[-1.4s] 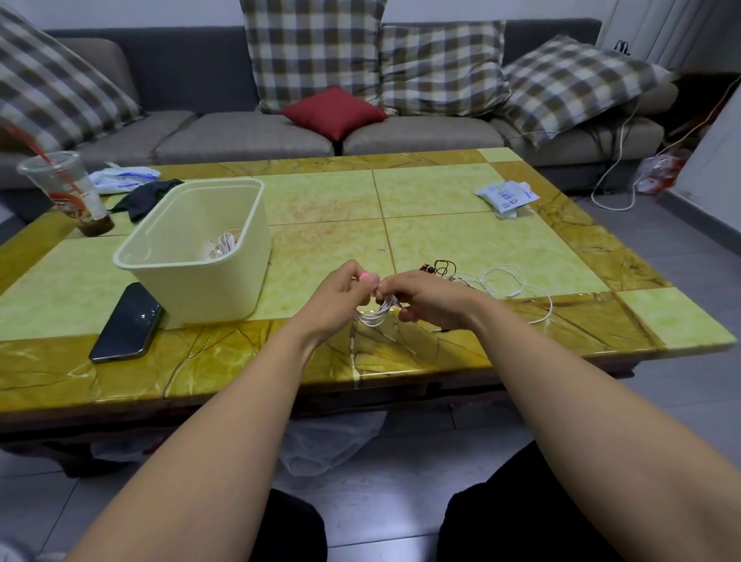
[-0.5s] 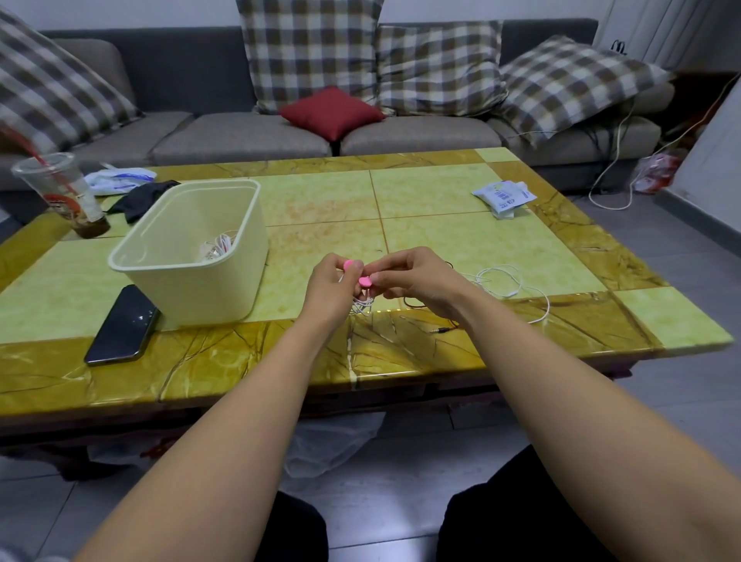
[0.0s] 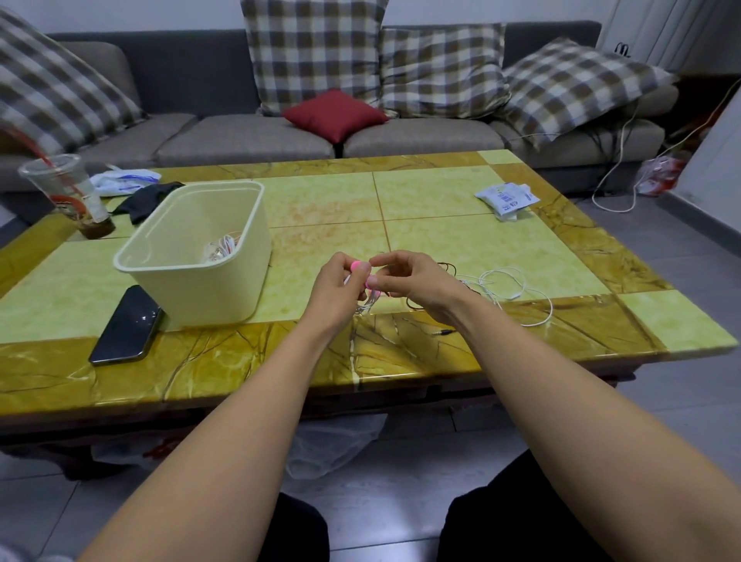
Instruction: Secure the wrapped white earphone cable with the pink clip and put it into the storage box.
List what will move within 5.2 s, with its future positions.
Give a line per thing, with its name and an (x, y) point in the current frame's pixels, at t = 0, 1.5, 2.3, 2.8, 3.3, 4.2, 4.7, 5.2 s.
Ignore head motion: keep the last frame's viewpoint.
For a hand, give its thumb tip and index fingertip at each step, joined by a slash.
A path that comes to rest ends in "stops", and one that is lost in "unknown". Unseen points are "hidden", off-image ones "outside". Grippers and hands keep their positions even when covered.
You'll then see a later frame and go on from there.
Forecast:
pink cable clip: (360, 271) (378, 273) (374, 262) (371, 270) (374, 265) (371, 271) (373, 269) (367, 268)
left hand: (365, 260)/(365, 270) (374, 272)/(375, 281) (361, 262)/(365, 272) (360, 260)/(370, 274) (371, 264)/(371, 271) (375, 268)/(370, 275) (370, 264)/(367, 272) (363, 266)/(365, 273)
right hand: (366, 282)/(369, 268) (378, 262)/(380, 257) (378, 259)/(378, 253) (370, 265)/(374, 256) (376, 264)/(374, 260) (382, 272)/(372, 267) (378, 269)/(378, 267) (373, 269)/(370, 267)

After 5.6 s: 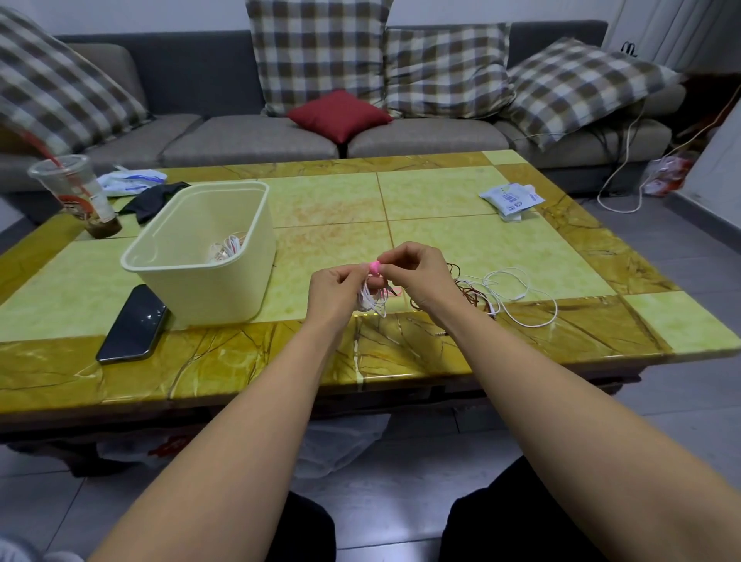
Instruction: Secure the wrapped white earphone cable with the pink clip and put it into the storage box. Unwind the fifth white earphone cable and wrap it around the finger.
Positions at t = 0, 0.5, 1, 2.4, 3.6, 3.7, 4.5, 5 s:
coiled white earphone cable: (372, 299) (354, 296) (227, 225) (222, 252) stops
pink cable clip: (375, 268) (354, 272) (242, 205) (236, 241) stops
white earphone cable: (515, 295) (515, 295) (515, 295) (515, 295) (499, 285) (498, 286) (481, 296) (489, 296)
left hand: (370, 266)/(379, 276) (358, 269)/(353, 274) (222, 188)/(215, 189) (384, 266)/(374, 254) (439, 247)/(443, 264) (442, 250)/(444, 264) (442, 246)/(451, 253) (409, 230)/(424, 236)
right hand: (375, 269)/(379, 264) (364, 273)/(354, 269) (286, 244)/(267, 243) (457, 261)/(449, 244) (440, 244)/(442, 265) (439, 254)/(438, 269) (457, 239)/(453, 238) (484, 242)/(474, 229)

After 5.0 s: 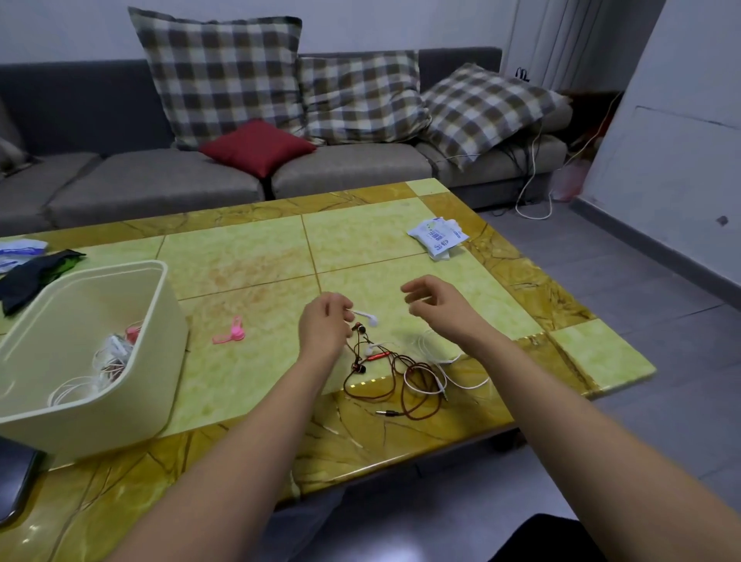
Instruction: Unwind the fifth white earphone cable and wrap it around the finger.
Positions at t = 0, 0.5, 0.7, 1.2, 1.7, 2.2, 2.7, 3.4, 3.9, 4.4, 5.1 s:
white earphone cable: (426, 365) (425, 371) (430, 371) (430, 368) (421, 368) (346, 325) (350, 339) (326, 334) (325, 321) (324, 315) (296, 324)
left hand: (335, 301)/(351, 306) (356, 320)/(371, 314) (396, 320)/(405, 322) (370, 299)/(382, 318) (336, 339)/(340, 349) (336, 327)/(353, 336) (281, 344)/(311, 345) (323, 325)/(332, 332) (281, 319)/(298, 321) (316, 293)/(334, 314) (271, 327)/(279, 322)
right hand: (414, 305)/(402, 292) (420, 336)/(423, 339) (399, 314)/(402, 322) (401, 314)/(395, 283) (411, 267)/(395, 276) (360, 257)/(342, 270) (375, 274)/(360, 284) (350, 268)/(337, 286) (357, 289)/(349, 306) (326, 287)/(325, 310) (344, 313)/(343, 333)

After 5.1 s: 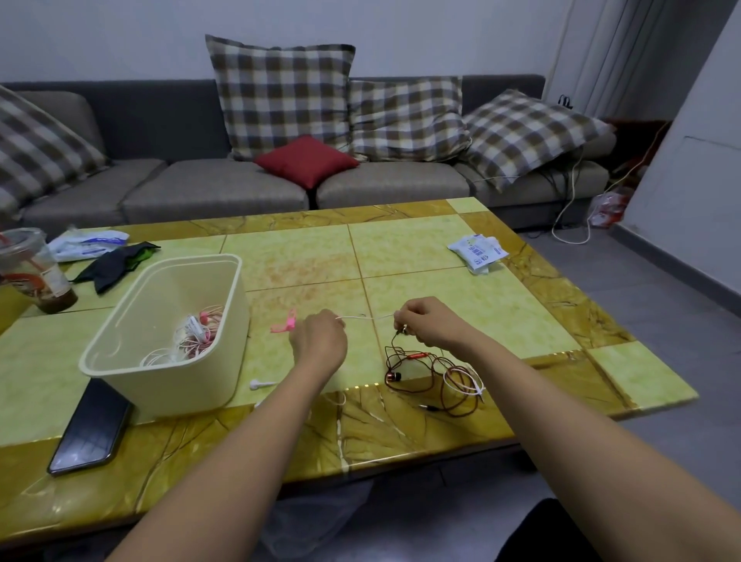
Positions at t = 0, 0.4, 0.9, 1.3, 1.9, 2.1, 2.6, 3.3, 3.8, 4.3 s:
white earphone cable: (353, 317) (362, 313) (296, 377) (289, 382) (337, 417) (332, 420) (337, 410) (325, 423) (333, 424) (331, 420)
left hand: (330, 319)/(335, 316) (350, 312)/(344, 297) (372, 318)/(376, 325) (374, 319)/(382, 324) (361, 308)/(369, 314) (320, 318)/(321, 316) (400, 322)/(414, 349) (345, 365)/(344, 370) (338, 344)/(358, 348) (313, 343)/(330, 349)
right hand: (395, 312)/(394, 329) (391, 310)/(390, 327) (386, 325)/(386, 342) (384, 319)/(386, 338) (400, 315)/(398, 332) (414, 309)/(410, 326) (406, 300)/(400, 303) (365, 344)/(368, 364) (359, 392)/(362, 414) (349, 395)/(349, 416)

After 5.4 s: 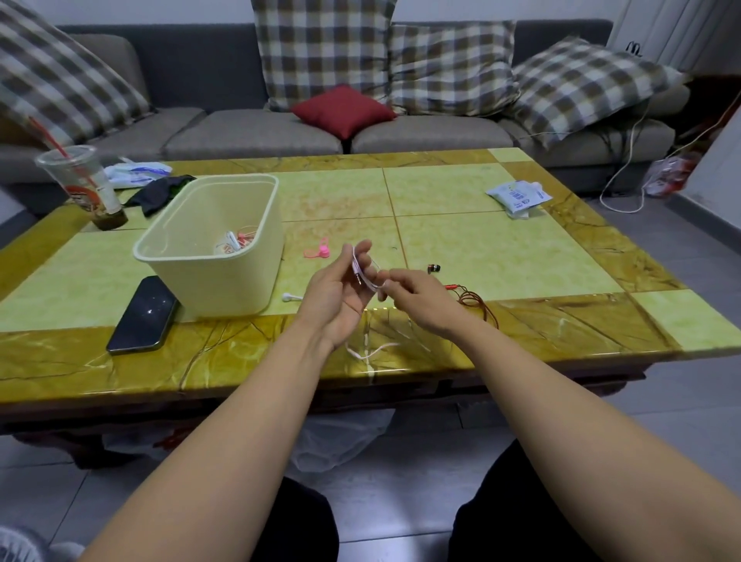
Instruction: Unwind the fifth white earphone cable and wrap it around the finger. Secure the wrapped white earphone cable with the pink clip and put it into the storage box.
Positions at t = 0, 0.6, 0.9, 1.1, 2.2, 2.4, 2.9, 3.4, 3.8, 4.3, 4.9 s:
white earphone cable: (364, 276) (363, 267) (378, 291) (374, 268) (367, 280) (372, 281) (375, 278) (372, 264) (374, 309) (365, 314) (344, 293)
left hand: (352, 243)/(370, 244) (349, 241)/(368, 240) (369, 277)/(376, 305) (354, 243)/(364, 259) (352, 252)/(363, 263) (359, 254)/(373, 268) (358, 258)/(373, 275) (361, 262)/(377, 270) (369, 275)/(385, 293) (357, 281)/(358, 304) (338, 263)/(348, 279)
right hand: (381, 282)/(381, 301) (373, 287)/(374, 307) (387, 275)/(389, 293) (390, 263)/(389, 284) (386, 302)/(364, 297) (388, 273)/(360, 282) (384, 270)/(372, 284) (390, 254)/(377, 262) (373, 290)/(368, 300) (359, 296)/(363, 295) (345, 276)/(352, 276)

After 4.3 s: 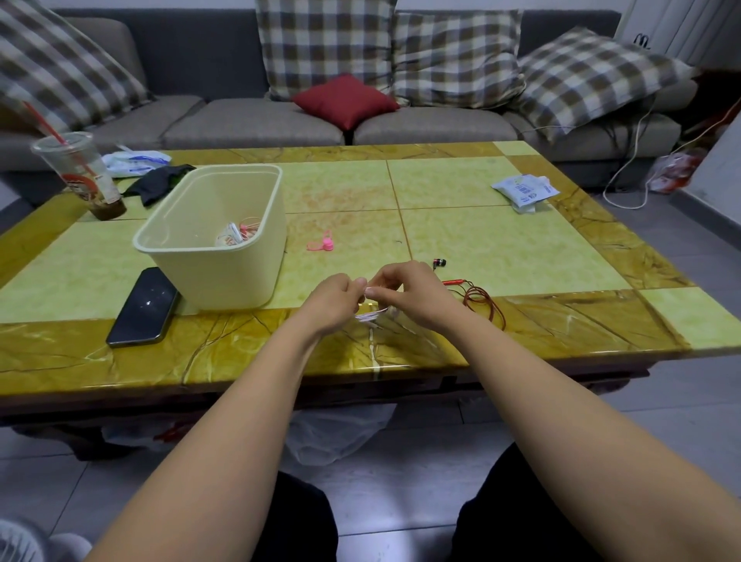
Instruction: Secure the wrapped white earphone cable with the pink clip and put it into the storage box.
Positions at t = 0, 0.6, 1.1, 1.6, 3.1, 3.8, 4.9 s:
white earphone cable: (370, 308) (349, 287) (324, 262) (319, 260) (372, 281) (365, 279) (357, 292)
pink cable clip: (326, 243) (326, 243) (326, 243) (343, 243) (384, 253) (373, 256) (370, 262)
left hand: (363, 275)/(364, 299) (343, 256)/(354, 273) (313, 249)/(325, 254) (311, 256)/(316, 254) (385, 252)/(387, 276) (374, 246)/(384, 266) (373, 260)/(378, 284)
right hand: (365, 290)/(369, 290) (350, 269)/(358, 270) (340, 245)/(327, 230) (342, 241)/(343, 241) (383, 265)/(385, 258) (396, 251)/(397, 239) (378, 249)/(374, 250)

